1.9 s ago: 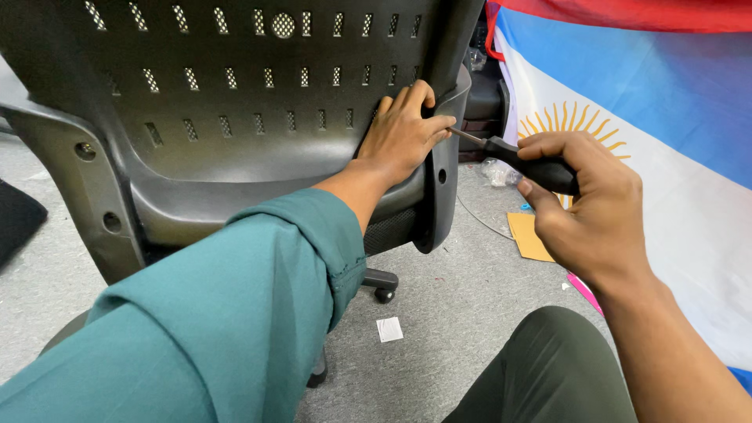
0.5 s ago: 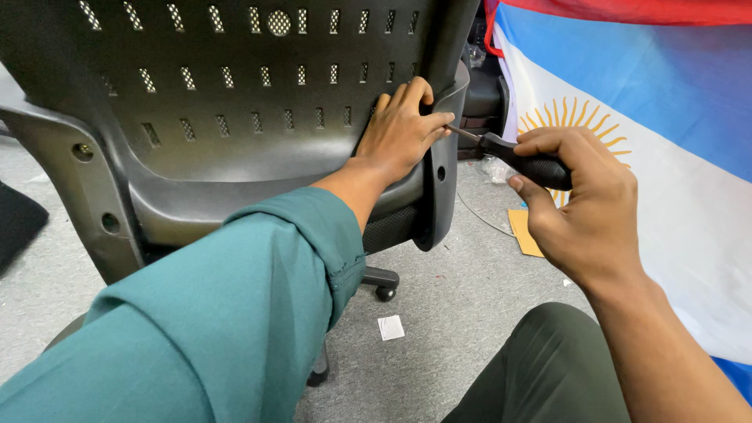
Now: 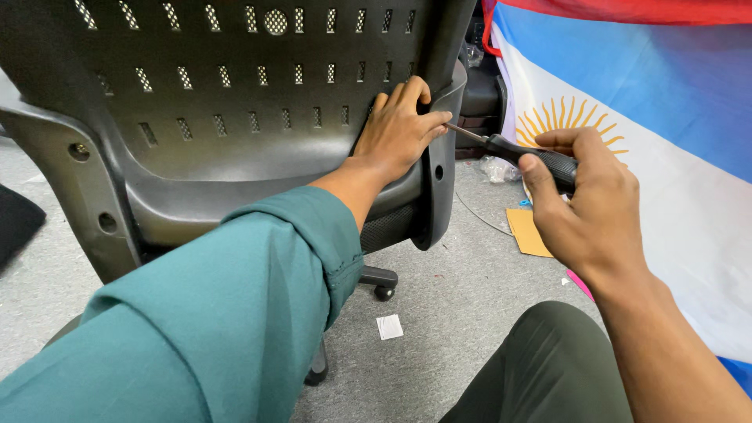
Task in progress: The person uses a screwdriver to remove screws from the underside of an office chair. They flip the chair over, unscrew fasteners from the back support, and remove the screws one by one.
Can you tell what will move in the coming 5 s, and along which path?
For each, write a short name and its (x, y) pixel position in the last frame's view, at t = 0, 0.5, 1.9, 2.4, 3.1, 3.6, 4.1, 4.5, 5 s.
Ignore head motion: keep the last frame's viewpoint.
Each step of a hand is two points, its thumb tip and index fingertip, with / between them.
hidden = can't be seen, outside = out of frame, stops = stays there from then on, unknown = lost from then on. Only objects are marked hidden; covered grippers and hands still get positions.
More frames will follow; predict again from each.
right hand: (527, 172)/(544, 151) (516, 178)/(527, 147) (521, 171)/(537, 147) (527, 171)/(540, 151) (512, 165)/(531, 147) (515, 184)/(522, 155) (520, 178)/(538, 159) (514, 174)/(533, 157) (511, 174)/(526, 151)

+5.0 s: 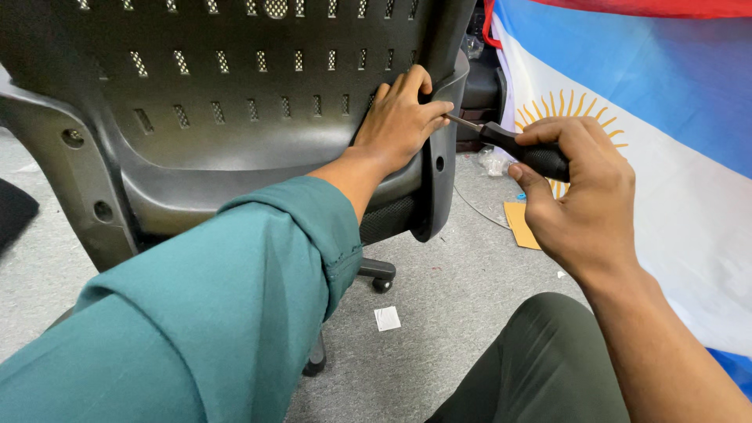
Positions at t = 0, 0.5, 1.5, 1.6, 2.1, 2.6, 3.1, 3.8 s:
left hand: (448, 125)/(451, 111) (448, 124)/(451, 111) (447, 123)/(451, 111) (446, 124)/(451, 111) (447, 123)/(450, 110) (446, 123)/(450, 112) (445, 123)/(448, 111) (442, 123)/(438, 99)
right hand: (516, 166)/(532, 142) (517, 164)/(543, 138) (529, 162)/(550, 140) (534, 157)/(550, 137) (530, 170)/(537, 146) (517, 178)/(526, 151) stops

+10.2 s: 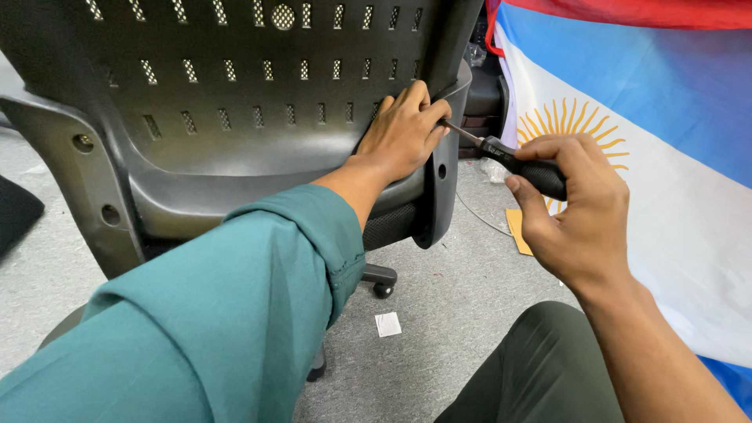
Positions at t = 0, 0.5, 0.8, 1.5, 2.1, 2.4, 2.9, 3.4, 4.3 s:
black-handled screwdriver: (508, 157) (511, 152) (515, 152) (511, 161) (506, 157) (501, 158) (501, 155) (522, 154) (530, 143)
left hand: (446, 130)/(443, 119) (447, 130)/(441, 120) (445, 129)/(443, 117) (445, 129)/(442, 118) (443, 127)/(434, 101) (443, 129)/(436, 101) (443, 127)/(434, 104) (441, 128)/(434, 88) (440, 130)/(435, 97)
right hand: (513, 176)/(526, 155) (515, 179)/(527, 154) (521, 167)/(543, 151) (525, 167)/(544, 158) (519, 172)/(539, 161) (510, 184)/(518, 162) (521, 190)/(509, 168) (531, 179)/(544, 153) (550, 154)/(574, 136)

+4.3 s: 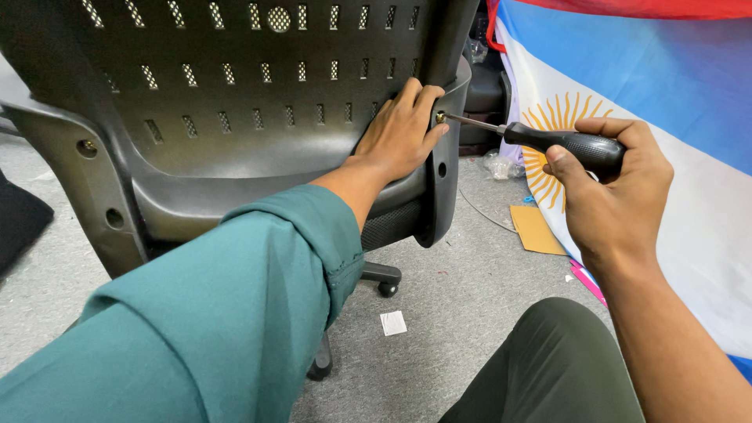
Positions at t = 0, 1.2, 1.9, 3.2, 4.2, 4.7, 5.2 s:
black-handled screwdriver: (535, 140) (551, 195) (468, 224) (518, 237) outside outside outside
small brass screw: (441, 116) (430, 127) (432, 156) (483, 173) outside outside outside
left hand: (444, 129)/(438, 96) (432, 127)/(426, 127) (423, 153)/(431, 145) (463, 162)/(465, 162) (683, 334)/(687, 325) (632, 338)/(624, 333) (636, 333)/(621, 325)
right hand: (555, 151)/(579, 132) (603, 147)/(602, 152) (444, 164)/(448, 161) (492, 177)/(497, 172) (750, 357)/(747, 354) outside outside

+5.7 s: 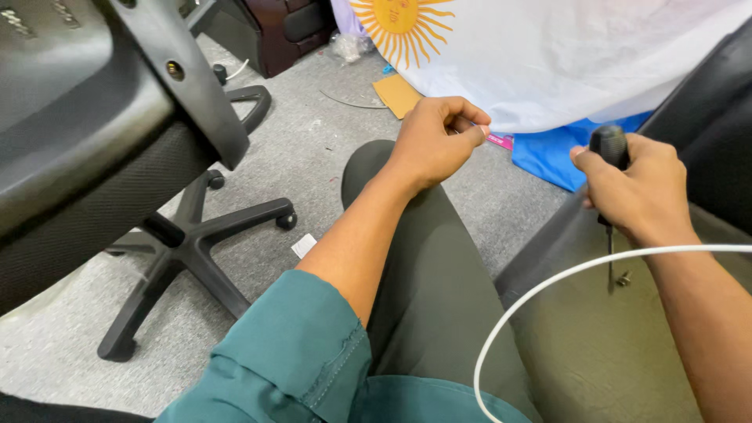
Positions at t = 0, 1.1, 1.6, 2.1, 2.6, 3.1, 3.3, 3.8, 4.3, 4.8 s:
black-handled screwdriver: (609, 206) (292, 106) (255, 101) (268, 116) (267, 106) (281, 110) (271, 112) (272, 114) (277, 119) (259, 130)
left hand: (484, 132)/(482, 125) (219, 87)/(216, 62) (213, 88)/(225, 71) (215, 89)/(224, 85) (218, 88)/(222, 85) (217, 88)/(222, 87) (216, 89)/(223, 87) (215, 84)/(218, 78) (219, 94)/(208, 51) (220, 92)/(215, 64)
right hand: (577, 154)/(587, 170) (311, 126)/(325, 101) (283, 131)/(277, 103) (279, 113)/(278, 118) (276, 117)/(281, 126) (291, 95)/(279, 112) (264, 102)/(262, 116) (274, 114)/(281, 124) (291, 109)/(286, 121) (262, 133)/(265, 132)

